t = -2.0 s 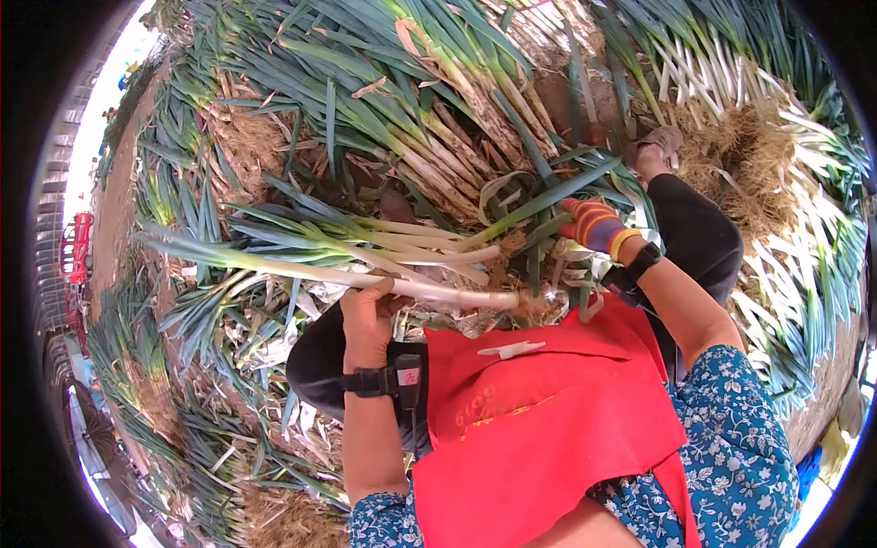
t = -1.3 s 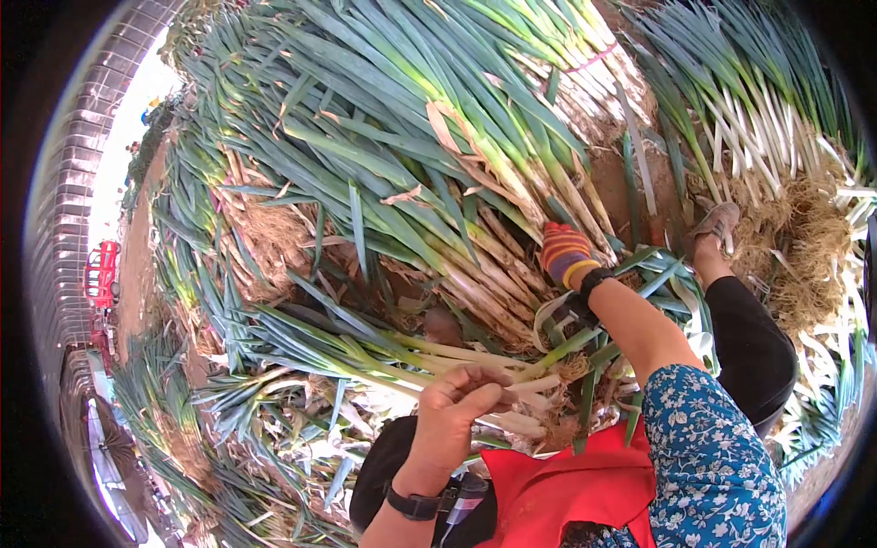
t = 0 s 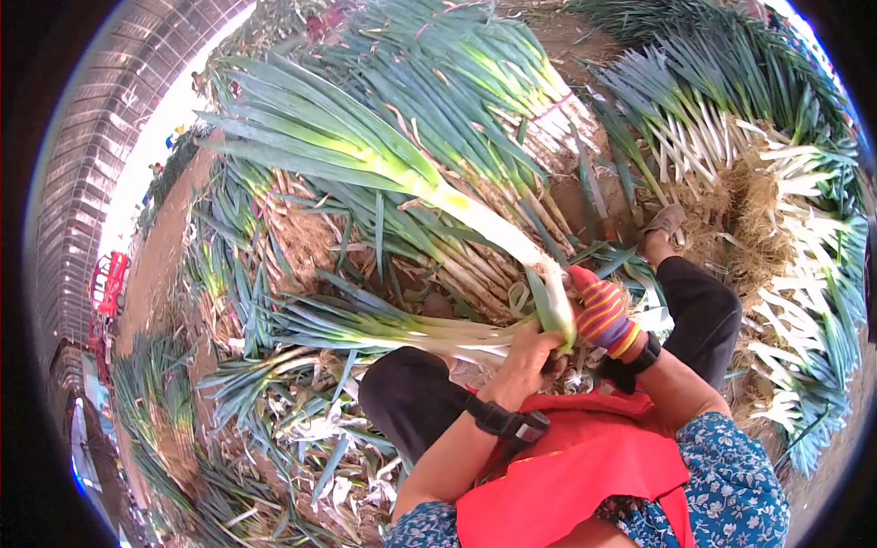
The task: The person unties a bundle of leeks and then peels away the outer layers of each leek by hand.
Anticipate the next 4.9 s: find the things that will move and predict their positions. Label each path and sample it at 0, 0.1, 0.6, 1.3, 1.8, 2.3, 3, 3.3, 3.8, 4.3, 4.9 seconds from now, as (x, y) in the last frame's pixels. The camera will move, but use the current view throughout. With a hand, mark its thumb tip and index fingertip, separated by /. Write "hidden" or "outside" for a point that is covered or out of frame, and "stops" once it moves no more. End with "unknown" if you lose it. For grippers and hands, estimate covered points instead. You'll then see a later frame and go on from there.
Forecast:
large leek with a thick white stalk: (438, 195) (459, 199) (473, 308) (471, 336) (413, 330) (453, 345) (491, 351) (475, 330) (448, 304) (461, 185) (451, 330)
left hand: (566, 336)/(565, 331) (551, 339)/(548, 330) (464, 303)/(471, 280) (468, 317)/(457, 301) (389, 317)/(398, 310) (445, 330)/(452, 324) (521, 348)/(529, 345) (500, 327)/(510, 331) (491, 332)/(495, 309) (551, 410)/(555, 392) (516, 336)/(511, 315)
right hand: (566, 298)/(568, 270) (597, 302)/(596, 277) (556, 342)/(550, 284) (532, 388)/(533, 348) (597, 317)/(594, 293) (540, 370)/(534, 360) (643, 331)/(645, 330) (586, 399)/(570, 361) (562, 383)/(555, 360) (588, 329)/(576, 283) (556, 354)/(554, 319)

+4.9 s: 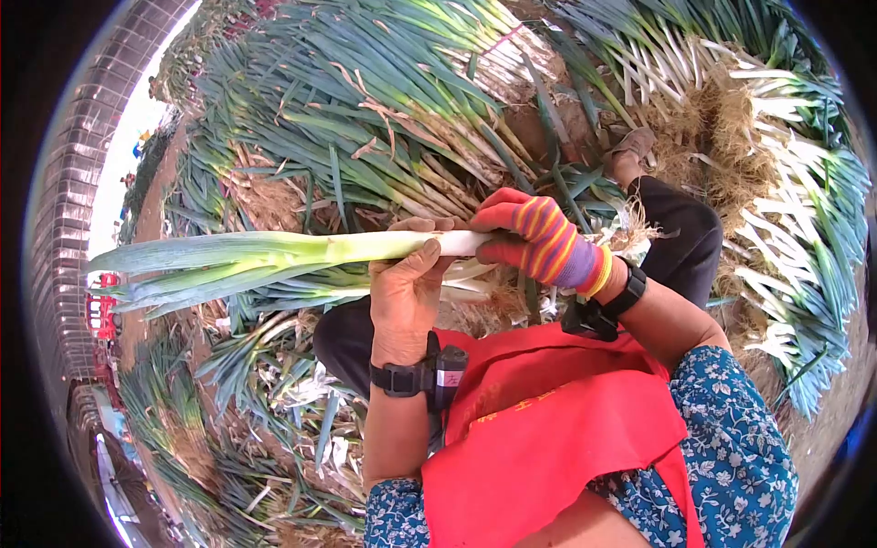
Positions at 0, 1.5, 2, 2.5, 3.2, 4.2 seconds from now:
large leek with a thick white stalk: (363, 247) (361, 287) (352, 291) (369, 283) (370, 296) (390, 304)
left hand: (433, 246)/(426, 225) (338, 286)/(350, 278) (319, 299)/(329, 290) (333, 296)/(339, 285) (354, 325)/(331, 308) (404, 296)/(394, 286)
right hand: (483, 263)/(476, 225) (546, 192)/(540, 176) (615, 169)/(617, 167) (569, 186)/(562, 172) (538, 200)/(529, 177) (521, 238)/(521, 231)

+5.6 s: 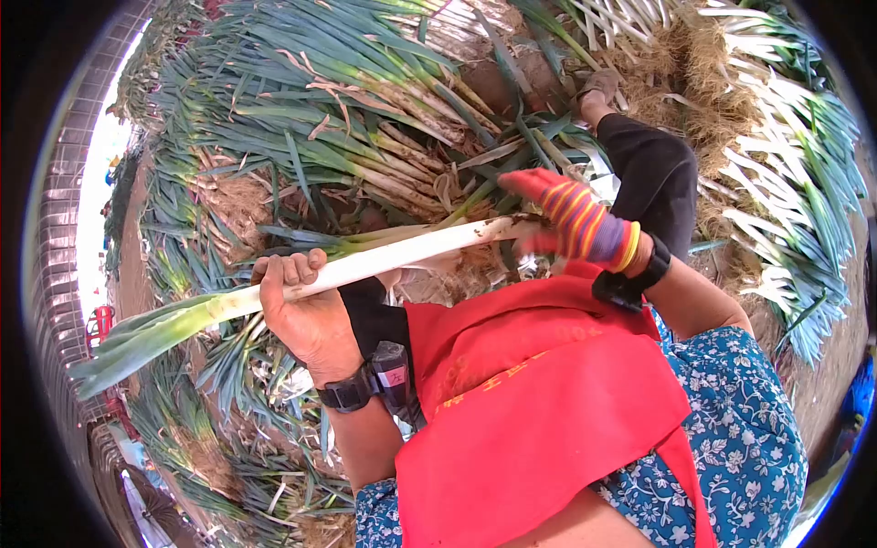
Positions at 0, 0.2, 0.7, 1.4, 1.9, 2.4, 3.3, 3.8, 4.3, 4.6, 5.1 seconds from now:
large leek with a thick white stalk: (322, 277) (324, 276) (326, 294) (308, 296) (306, 297) (278, 244) (274, 254) (251, 280) (292, 273) (310, 261) (318, 249)
left hand: (272, 259)/(272, 273) (268, 259)/(274, 272) (264, 282)/(280, 307) (245, 282)/(257, 309) (251, 274)/(262, 303) (208, 284)/(229, 239) (270, 232)/(281, 237) (220, 283)/(233, 279) (259, 265)/(271, 264) (277, 251)/(287, 248) (290, 238)/(294, 234)
right hand: (521, 244)/(508, 176) (514, 249)/(497, 194) (556, 175)/(548, 160) (505, 250)/(488, 221) (521, 232)/(511, 214) (497, 238)/(494, 202) (336, 264)/(301, 241) (562, 165)/(558, 136) (436, 265)/(420, 252) (449, 252)/(447, 245) (441, 251)/(434, 241)

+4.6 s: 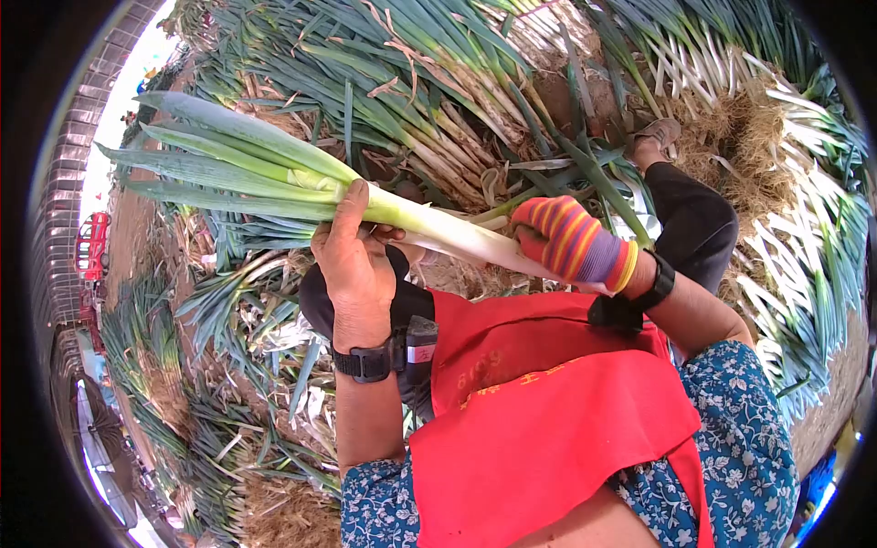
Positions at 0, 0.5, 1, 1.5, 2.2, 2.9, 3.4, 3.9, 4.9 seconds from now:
large leek with a thick white stalk: (384, 208) (401, 198) (446, 191) (351, 227) (320, 243) (341, 272) (373, 263) (373, 258) (365, 250)
small bunch of peeled leeks: (397, 240) (397, 240) (397, 240) (397, 240) (397, 240) (397, 240) (397, 240) (344, 172) (317, 163)
left hand: (353, 186)/(360, 188) (381, 175)/(378, 174) (517, 220)/(511, 196) (288, 237)/(276, 219) (282, 236)/(286, 235) (319, 246)/(320, 246) (356, 245)/(356, 250) (364, 241)/(361, 249) (365, 231)/(369, 234)
right hand: (525, 242)/(525, 234) (523, 238)/(517, 226) (566, 213)/(571, 206) (666, 194)/(669, 195) (546, 198)/(543, 186) (491, 202)/(479, 190) (580, 258)/(580, 256) (453, 237)/(455, 232) (410, 236)/(428, 224)

